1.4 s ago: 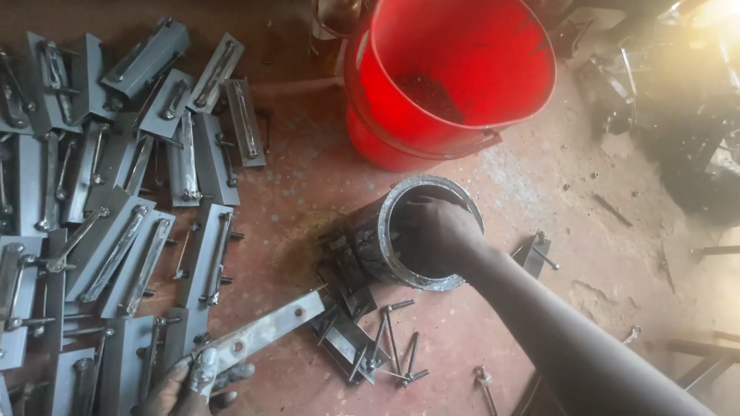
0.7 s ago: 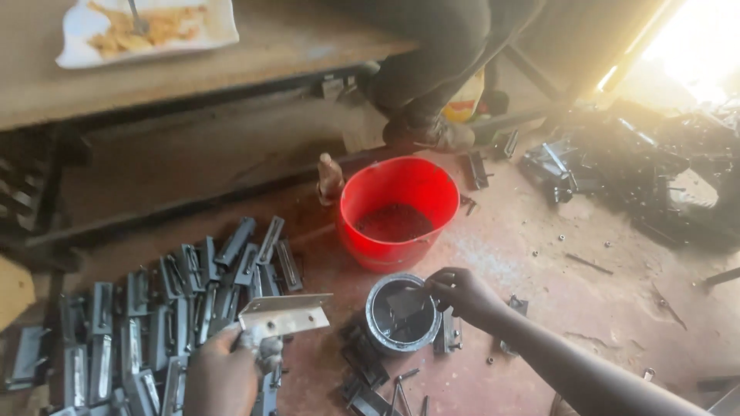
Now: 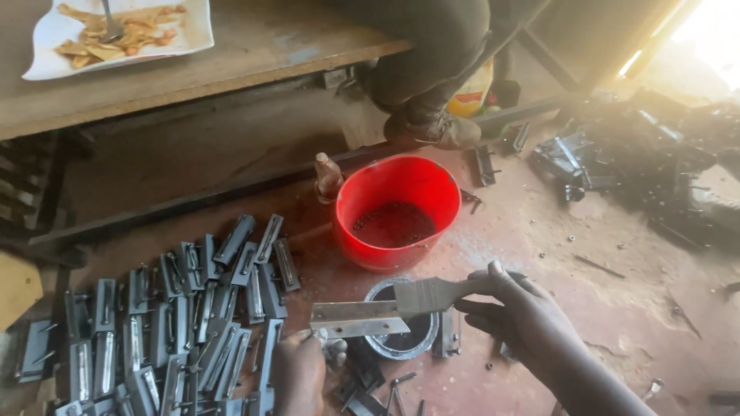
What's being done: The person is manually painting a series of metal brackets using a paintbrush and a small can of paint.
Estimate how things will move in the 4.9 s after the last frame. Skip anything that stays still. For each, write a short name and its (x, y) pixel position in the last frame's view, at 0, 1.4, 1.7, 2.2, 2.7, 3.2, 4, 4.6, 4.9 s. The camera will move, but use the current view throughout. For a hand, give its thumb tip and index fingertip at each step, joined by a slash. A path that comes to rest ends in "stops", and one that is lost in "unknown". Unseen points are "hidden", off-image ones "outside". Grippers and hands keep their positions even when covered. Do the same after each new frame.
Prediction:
flat paintbrush: (449, 291) (451, 260) (417, 257) (452, 271) (464, 271) (407, 294) (452, 278) (442, 279) (478, 248)
metal angle bracket with holes: (358, 320) (348, 288) (362, 294) (368, 298) (366, 300) (379, 303) (361, 289) (377, 291) (357, 282)
left hand: (323, 340)/(334, 330) (327, 321)/(336, 312) (329, 316)/(337, 305) (328, 326)/(337, 311) (325, 324)/(333, 315) (319, 330)/(328, 310) (317, 323)/(322, 306) (323, 314)/(325, 311) (318, 314)/(311, 310)
right hand: (491, 265)/(465, 280) (467, 256)/(458, 255) (453, 260)/(438, 258) (481, 259)/(470, 264) (485, 259)/(479, 262) (432, 264)/(425, 279) (477, 253)/(472, 265) (470, 255)/(465, 263) (513, 230)/(501, 238)

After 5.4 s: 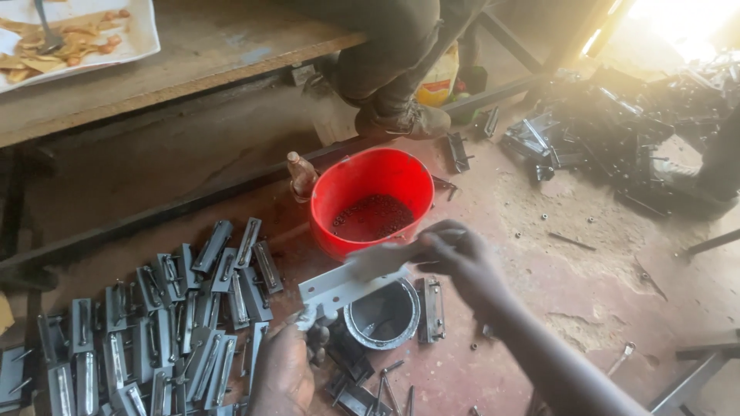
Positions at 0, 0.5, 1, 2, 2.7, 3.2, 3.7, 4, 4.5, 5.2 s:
flat paintbrush: (402, 254) (454, 218) (437, 233) (394, 273) (421, 243) (408, 256) (389, 270) (418, 226) (378, 271) (417, 223)
metal angle bracket with holes: (350, 284) (336, 300) (346, 324) (341, 305) (333, 295) (336, 294) (341, 294) (323, 276) (330, 271) (338, 274)
left hand: (303, 318)/(309, 300) (289, 318)/(307, 313) (324, 320)/(338, 327) (299, 312)/(310, 314) (281, 312)/(288, 304) (288, 303)/(293, 300) (297, 304)/(306, 299) (276, 310)/(278, 304) (286, 309)/(287, 300) (294, 327)/(296, 300)
right hand: (425, 238)/(419, 236) (484, 193)/(474, 213) (463, 204)/(456, 226) (411, 243)/(410, 254) (449, 220)/(444, 228) (432, 229)/(425, 241) (410, 239)/(401, 253) (458, 213)/(443, 216) (416, 259)/(407, 257) (454, 212)/(447, 210)

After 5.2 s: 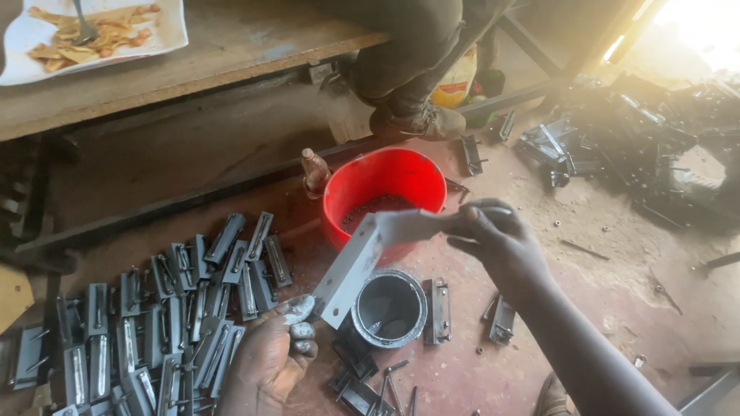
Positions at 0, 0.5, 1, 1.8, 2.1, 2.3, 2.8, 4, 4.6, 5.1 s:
flat paintbrush: (430, 223) (378, 279) (422, 245) (425, 240) (399, 263) (470, 223) (402, 290) (394, 287) (399, 269) (361, 272)
metal angle bracket with holes: (349, 270) (328, 266) (344, 279) (348, 279) (358, 284) (356, 279) (355, 332) (360, 286) (365, 280) (349, 273)
left hand: (304, 320)/(307, 294) (282, 307)/(289, 292) (293, 318)/(298, 293) (308, 304)/(312, 290) (319, 307)/(325, 292) (308, 298)/(312, 288) (333, 319)/(338, 320) (330, 311)/(353, 332) (324, 296)/(343, 318) (314, 316)/(338, 317)
right hand: (468, 213)/(461, 212) (411, 273)/(396, 264) (458, 225)/(444, 229) (461, 220)/(453, 223) (430, 236)/(426, 241) (494, 202)/(486, 209) (396, 291)/(385, 292) (408, 286)/(386, 280) (413, 242)/(409, 265) (381, 268)/(378, 263)

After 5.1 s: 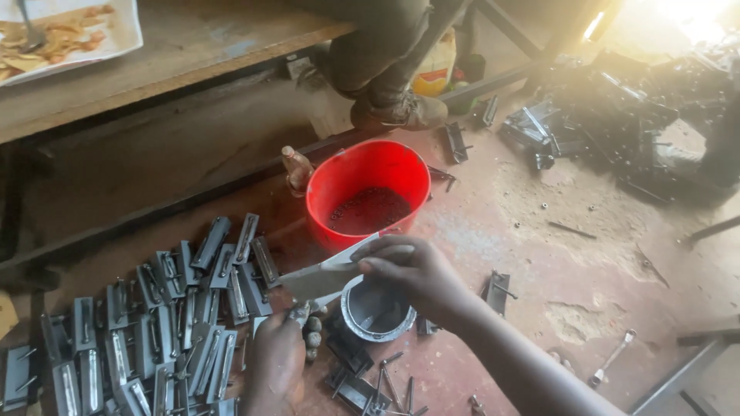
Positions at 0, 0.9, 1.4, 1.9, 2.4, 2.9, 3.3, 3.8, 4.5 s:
flat paintbrush: (341, 272) (380, 283) (371, 323) (366, 319) (390, 279) (399, 251) (438, 277) (463, 401) (426, 291)
metal angle bracket with holes: (333, 272) (323, 293) (340, 316) (360, 331) (304, 305) (316, 293) (293, 291) (306, 270) (305, 294)
dark metal U-bolt: (394, 411) (394, 411) (394, 411) (394, 411) (394, 411) (394, 411) (394, 411) (396, 408) (407, 313)
left hand: (299, 318)/(324, 317) (283, 329)/(306, 315) (339, 321)/(339, 344) (329, 338)/(349, 333) (265, 317)/(272, 310) (270, 313)/(277, 305) (256, 324)/(257, 306) (271, 300)/(277, 286) (254, 302)/(264, 294)
right hand: (360, 266)/(359, 261) (388, 287)/(370, 273) (370, 311)/(358, 310) (348, 327)/(369, 323) (408, 219)/(397, 265) (416, 229)/(410, 245) (406, 257)/(403, 262) (399, 405)/(411, 397) (435, 306)/(427, 309)

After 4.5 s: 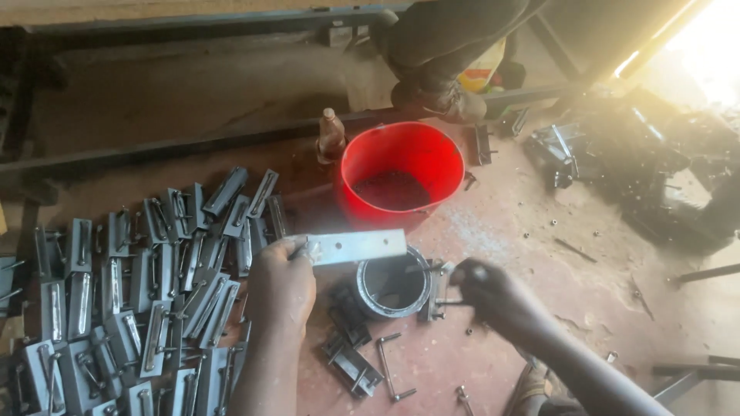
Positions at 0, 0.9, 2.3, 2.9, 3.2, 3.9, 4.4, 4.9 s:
flat paintbrush: (453, 272) (463, 263) (401, 311) (443, 345) (427, 342) (416, 287) (391, 311) (451, 225)
metal angle bracket with holes: (353, 247) (379, 272) (401, 288) (403, 263) (394, 263) (334, 348) (333, 352) (320, 249)
dark metal U-bolt: (443, 285) (428, 264) (428, 279) (419, 274) (411, 295) hidden hidden (326, 238)
left hand: (305, 245)/(310, 241) (337, 266)/(343, 259) (376, 291)/(402, 299) (381, 300)/(382, 330) (401, 264)/(405, 293) (342, 313)/(309, 346) (345, 324)/(314, 356) (343, 281)/(287, 261)
right hand: (461, 286)/(451, 289) (432, 259)/(424, 255) (415, 290)/(399, 274) (413, 281)/(407, 280) (400, 290)/(397, 282) (423, 274)/(432, 303) (404, 289)/(398, 299) (464, 219)/(462, 225)

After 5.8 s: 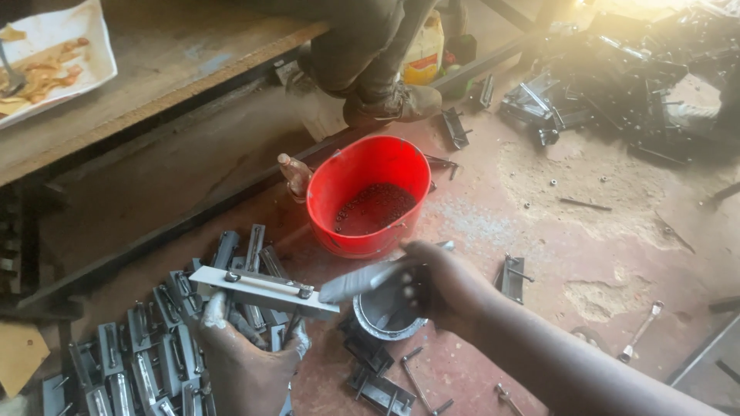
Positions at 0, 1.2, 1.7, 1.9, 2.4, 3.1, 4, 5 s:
flat paintbrush: (379, 273) hidden (497, 373) (451, 337) (414, 310) (397, 319) (441, 333) (480, 315)
metal angle bracket with holes: (265, 292) (313, 340) (304, 323) (316, 324) (341, 319) (343, 319) (365, 327) (386, 354)
dark metal U-bolt: (268, 283) (313, 380) (301, 304) (312, 302) hidden hidden hidden hidden
dark metal U-bolt: (419, 388) hidden (431, 334) (403, 305) (381, 318) (362, 328) (364, 325) (387, 350)
left hand: (304, 328)/(220, 295) (279, 322)/(314, 353) (264, 315)/(298, 346) (278, 314)/(337, 351) (297, 305)/(361, 332) (300, 302)/(367, 345) (320, 314)/(384, 349) (400, 378)/(381, 346)

